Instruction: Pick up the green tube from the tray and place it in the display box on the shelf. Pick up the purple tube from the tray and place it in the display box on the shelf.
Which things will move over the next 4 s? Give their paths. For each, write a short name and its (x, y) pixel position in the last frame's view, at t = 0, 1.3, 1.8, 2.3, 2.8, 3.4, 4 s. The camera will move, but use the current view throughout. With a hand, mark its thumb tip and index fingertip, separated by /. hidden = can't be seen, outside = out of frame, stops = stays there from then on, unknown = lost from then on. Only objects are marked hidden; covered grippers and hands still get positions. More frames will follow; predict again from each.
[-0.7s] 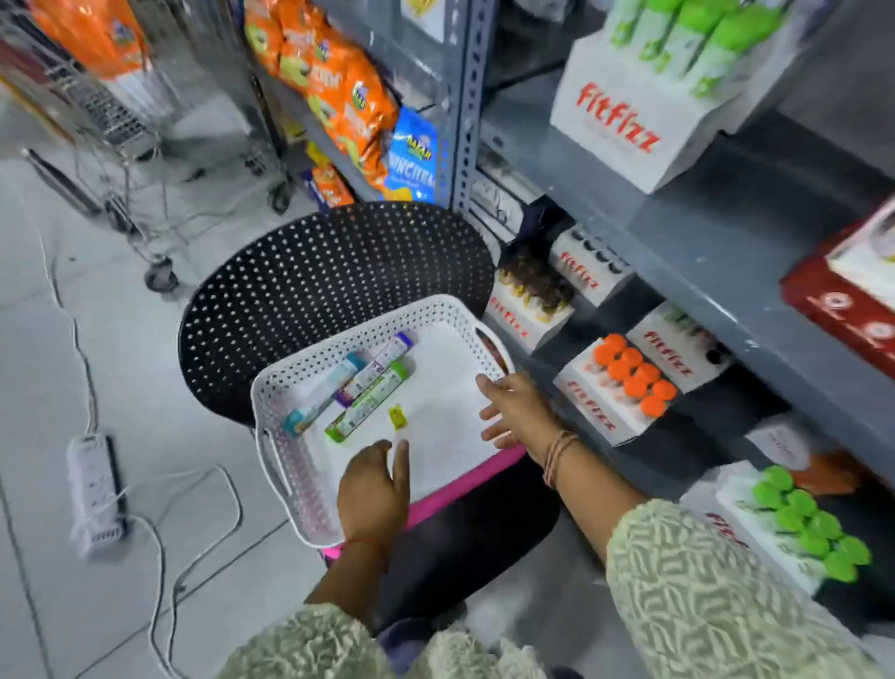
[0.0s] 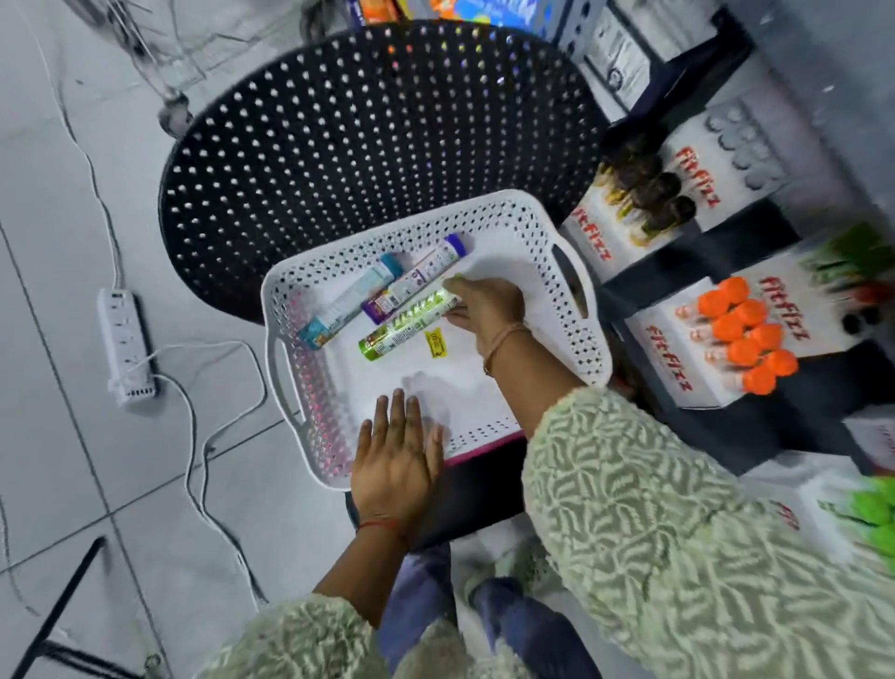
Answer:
purple tube: (414, 279) (414, 279) (414, 279) (414, 279) (414, 279) (410, 281) outside
left hand: (428, 413)/(407, 413) outside outside outside (592, 434)/(552, 379) (405, 434)/(375, 396) (648, 394)/(605, 338)

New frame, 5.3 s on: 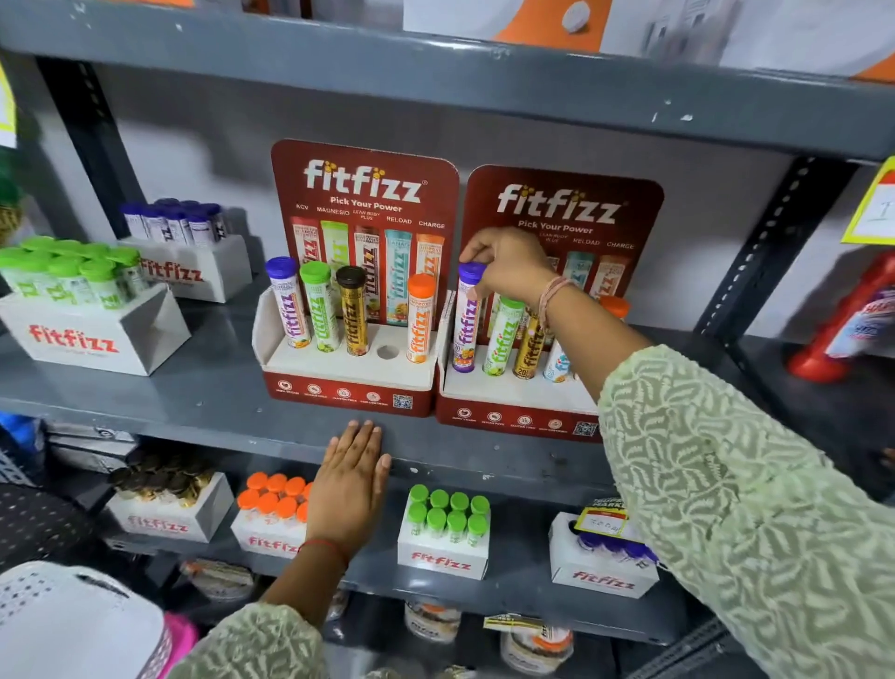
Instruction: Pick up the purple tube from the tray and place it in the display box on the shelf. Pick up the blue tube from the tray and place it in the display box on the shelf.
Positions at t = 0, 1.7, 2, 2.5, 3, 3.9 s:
purple tube: (466, 318) hidden hidden (437, 325) stops
blue tube: hidden outside outside (241, 350) (370, 299) (371, 308)
left hand: (386, 446)/(370, 438) outside outside (257, 445)/(248, 437) (311, 430)/(304, 429) (311, 436)/(309, 420)
right hand: (472, 300)/(463, 267) outside outside (261, 311)/(273, 280) (361, 273)/(372, 251) (372, 284)/(399, 263)

